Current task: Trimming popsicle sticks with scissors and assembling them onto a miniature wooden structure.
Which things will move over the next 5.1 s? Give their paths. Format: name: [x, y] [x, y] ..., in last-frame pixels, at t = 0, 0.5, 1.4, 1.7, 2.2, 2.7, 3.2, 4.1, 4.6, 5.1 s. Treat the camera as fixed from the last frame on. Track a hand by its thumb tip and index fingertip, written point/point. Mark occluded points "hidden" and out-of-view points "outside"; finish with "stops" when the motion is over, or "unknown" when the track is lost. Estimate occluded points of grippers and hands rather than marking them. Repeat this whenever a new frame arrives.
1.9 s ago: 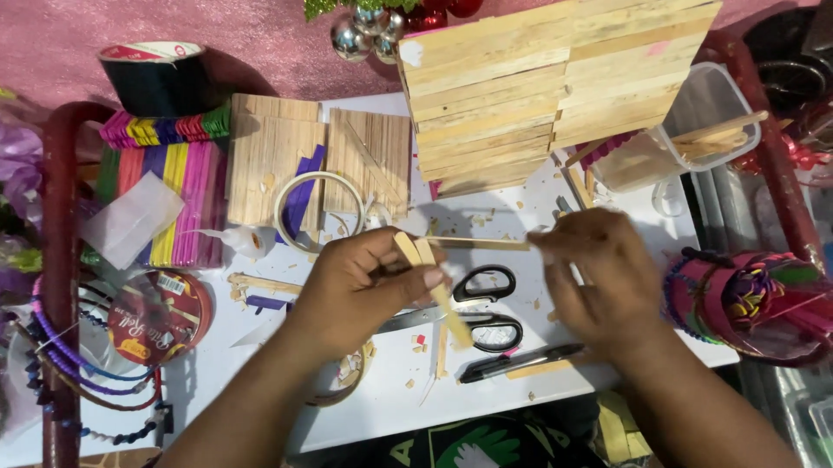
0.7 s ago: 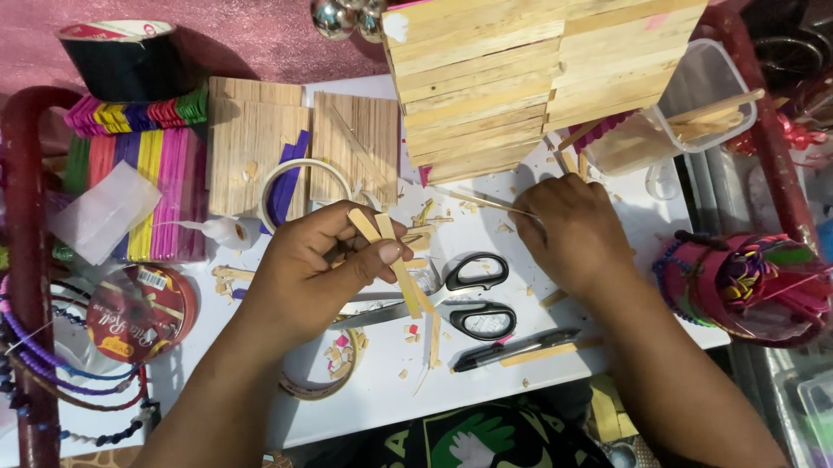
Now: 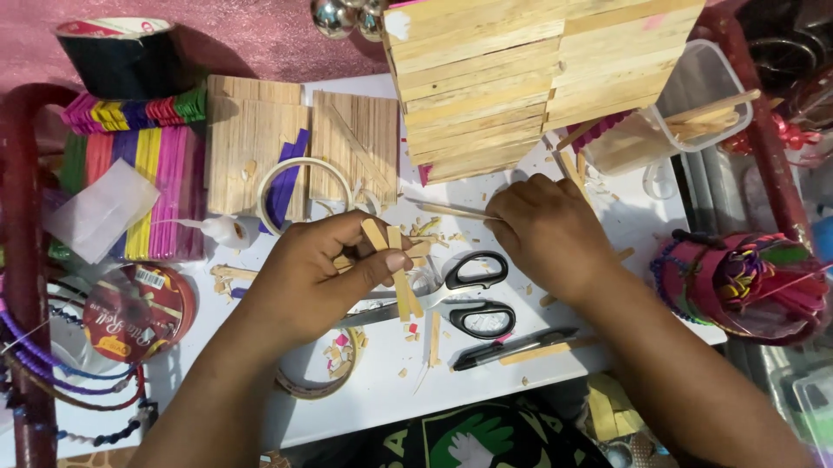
black-handled scissors: [437, 298] [437, 298] [437, 298] [437, 298] [437, 298] [437, 298] [437, 298] [437, 298] [441, 301] [505, 261]
pair of plain popsicle sticks: [396, 270] [411, 246] [435, 235] [450, 240] [448, 243] [454, 237] [448, 252] [400, 242] [380, 230] [310, 227]
left hand: [399, 258]/[378, 274] [410, 238]/[399, 235] [417, 250]/[418, 222] [416, 257]/[414, 236] [425, 264]/[425, 237] [416, 259]/[415, 235] [438, 267]/[432, 253] [398, 256]/[399, 247] [372, 245]/[380, 249] [298, 240]/[332, 243]
right hand: [491, 218]/[501, 216] [450, 299]/[448, 240] [487, 246]/[471, 220] [486, 249]/[489, 223] [485, 248]/[482, 228] [491, 246]/[498, 218] [467, 258]/[461, 238] [469, 330]/[459, 293] [486, 323]/[449, 275] [534, 337]/[513, 265]

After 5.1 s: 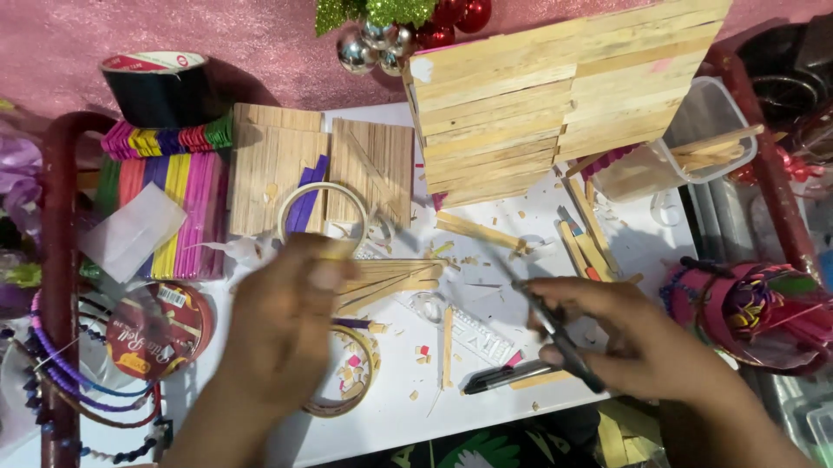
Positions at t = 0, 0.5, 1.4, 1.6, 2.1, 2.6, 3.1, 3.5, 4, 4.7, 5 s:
black-handled scissors: [518, 285] [506, 300] [501, 300] [501, 300] [508, 304] [518, 262] [517, 250] [533, 269] [516, 274] [502, 305] [499, 305]
pair of plain popsicle sticks: [335, 251] [451, 284] [458, 284] [458, 284] [456, 283] [412, 282] [414, 275] [456, 283] [459, 287] [451, 289] [451, 288]
left hand: [325, 264]/[353, 266] [442, 298]/[455, 288] [448, 298]/[463, 285] [448, 299]/[465, 281] [448, 298]/[460, 274] [403, 264]/[399, 232] [396, 271]/[378, 243] [440, 296]/[439, 261] [449, 310]/[444, 309] [456, 306]/[440, 323] [456, 302]/[431, 324]
right hand: [547, 361]/[526, 289] [540, 386]/[506, 307] [531, 380]/[502, 312] [531, 381]/[499, 312] [512, 373]/[506, 310] [489, 333]/[494, 268] [468, 312]/[478, 263] [512, 295]/[520, 256] [508, 336]/[505, 277] [516, 369]/[492, 311] [515, 371]/[491, 314]

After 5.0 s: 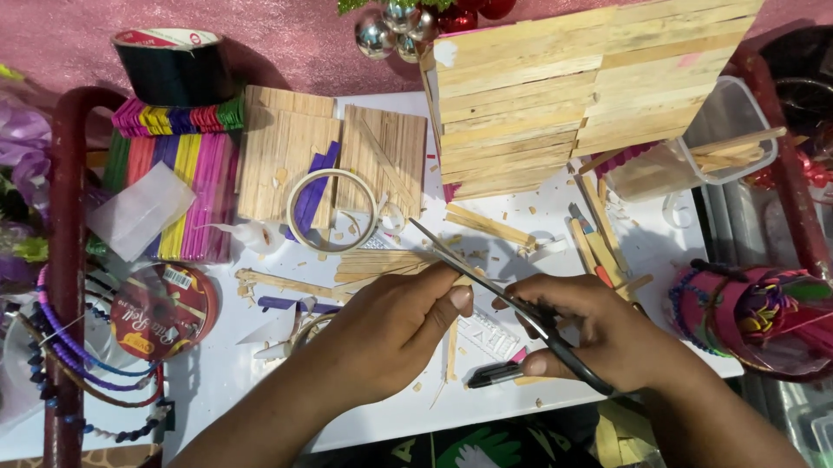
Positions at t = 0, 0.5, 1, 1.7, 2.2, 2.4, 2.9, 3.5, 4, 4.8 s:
black-handled scissors: [508, 300] [510, 304] [559, 260] [493, 320] [476, 316] stops
pair of plain popsicle sticks: [461, 281] [461, 283] [450, 257] [407, 257] [401, 263] [408, 273] [454, 283] [485, 233] [505, 229] [505, 229]
left hand: [466, 295]/[439, 317] [469, 298]/[448, 320] [444, 274]/[466, 251] [419, 258]/[440, 230] [427, 257]/[443, 232] [440, 268]/[455, 247] [465, 293]/[469, 274] [453, 276]/[448, 263] [408, 285]/[400, 266] [400, 272]/[394, 276]
right hand: [522, 367]/[499, 309] [520, 367]/[501, 311] [549, 335]/[543, 268] [533, 350]/[509, 310] [514, 344]/[505, 312] [507, 341]/[493, 314] [473, 295]/[498, 274] [518, 241]/[514, 224] [519, 249]/[514, 239] [521, 238]/[508, 237]

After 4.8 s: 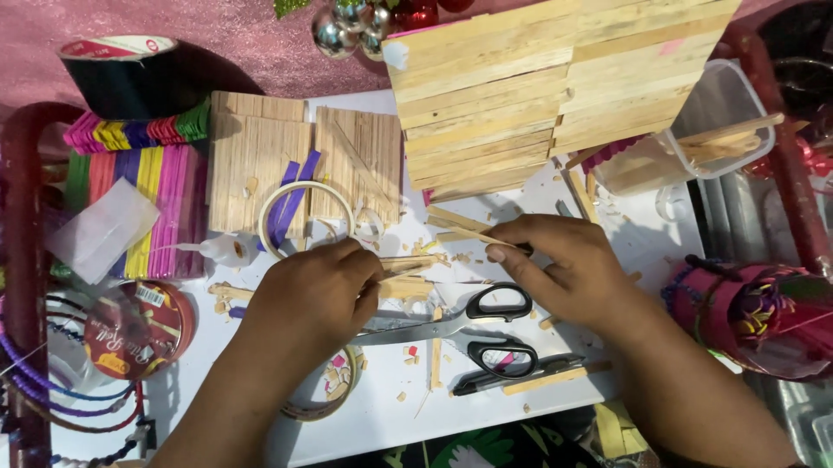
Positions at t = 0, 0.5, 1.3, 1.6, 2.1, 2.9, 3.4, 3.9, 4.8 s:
trimmed popsicle stick: [471, 234] [479, 254] [465, 264] [452, 281] [464, 272] [457, 269] [454, 292] [459, 292] [463, 274]
plain popsicle stick: [397, 264] [396, 266] [374, 289] [423, 275] [435, 265] [444, 261] [445, 285] [449, 285] [451, 270]
left hand: [377, 280]/[372, 284] [376, 288]/[384, 279] [407, 304]/[409, 294] [444, 295]/[433, 293] [425, 269]/[437, 290] [401, 264]/[425, 285] [434, 303]/[443, 273] [441, 310]/[441, 265] [413, 274]/[438, 268]
right hand: [498, 243]/[485, 242] [489, 255]/[472, 254] [481, 290]/[482, 260] [471, 305]/[475, 287] [478, 288]/[483, 277] [491, 295]/[493, 280] [489, 307]/[491, 293] [484, 300]/[480, 290] [487, 282]/[491, 259]

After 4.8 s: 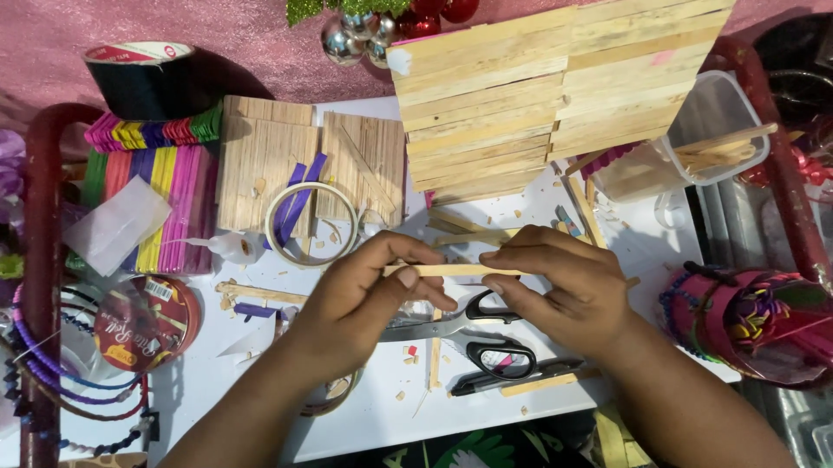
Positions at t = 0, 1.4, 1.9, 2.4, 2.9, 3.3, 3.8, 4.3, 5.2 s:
black-handled scissors: [456, 326] [456, 326] [456, 326] [456, 326] [456, 326] [456, 326] [456, 326] [453, 326] [471, 282]
trimmed popsicle stick: [462, 270] [464, 266] [464, 263] [461, 264] [457, 259] [446, 285] [459, 295] [364, 237] [353, 250]
plain popsicle stick: [452, 270] [454, 267] [454, 265] [453, 264] [444, 260] [444, 287] [456, 297] [364, 237] [353, 250]
left hand: [415, 272]/[439, 268] [423, 278]/[439, 263] [418, 274]/[433, 264] [417, 276]/[436, 266] [419, 273]/[418, 261] [451, 302]/[455, 266] [435, 318]/[435, 307] [366, 248]/[382, 263] [348, 267]/[379, 267]
right hand: [487, 283]/[491, 259] [490, 274]/[490, 256] [501, 270]/[497, 257] [498, 269]/[495, 261] [512, 261]/[501, 253] [485, 291]/[469, 284] [476, 306]/[476, 289] [491, 355]/[467, 308] [502, 352]/[474, 297]

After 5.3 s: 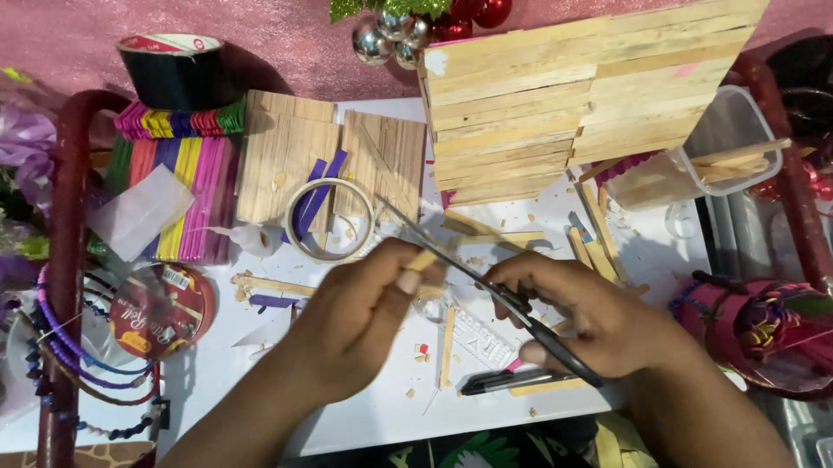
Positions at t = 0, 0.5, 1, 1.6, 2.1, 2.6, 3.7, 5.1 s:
black-handled scissors: [487, 286] [489, 283] [488, 283] [503, 284] [502, 256] [551, 237] [491, 279] [481, 271]
trimmed popsicle stick: [418, 264] [437, 268] [436, 270] [431, 265] [430, 278] [442, 267] [428, 254] [427, 254]
plain popsicle stick: [418, 264] [437, 268] [436, 270] [431, 265] [430, 278] [442, 267] [428, 254] [427, 254]
left hand: [413, 279]/[436, 278] [431, 280]/[447, 282] [430, 281]/[437, 297] [424, 280]/[450, 269] [418, 264]/[420, 242] [415, 263]/[402, 261] [412, 274]/[421, 258] [408, 277]/[428, 250]
right hand: [522, 353]/[490, 287] [525, 347]/[487, 286] [519, 346]/[487, 289] [515, 339]/[495, 275] [482, 324]/[493, 273] [495, 286]/[524, 240] [501, 343]/[480, 276] [491, 337]/[483, 276]

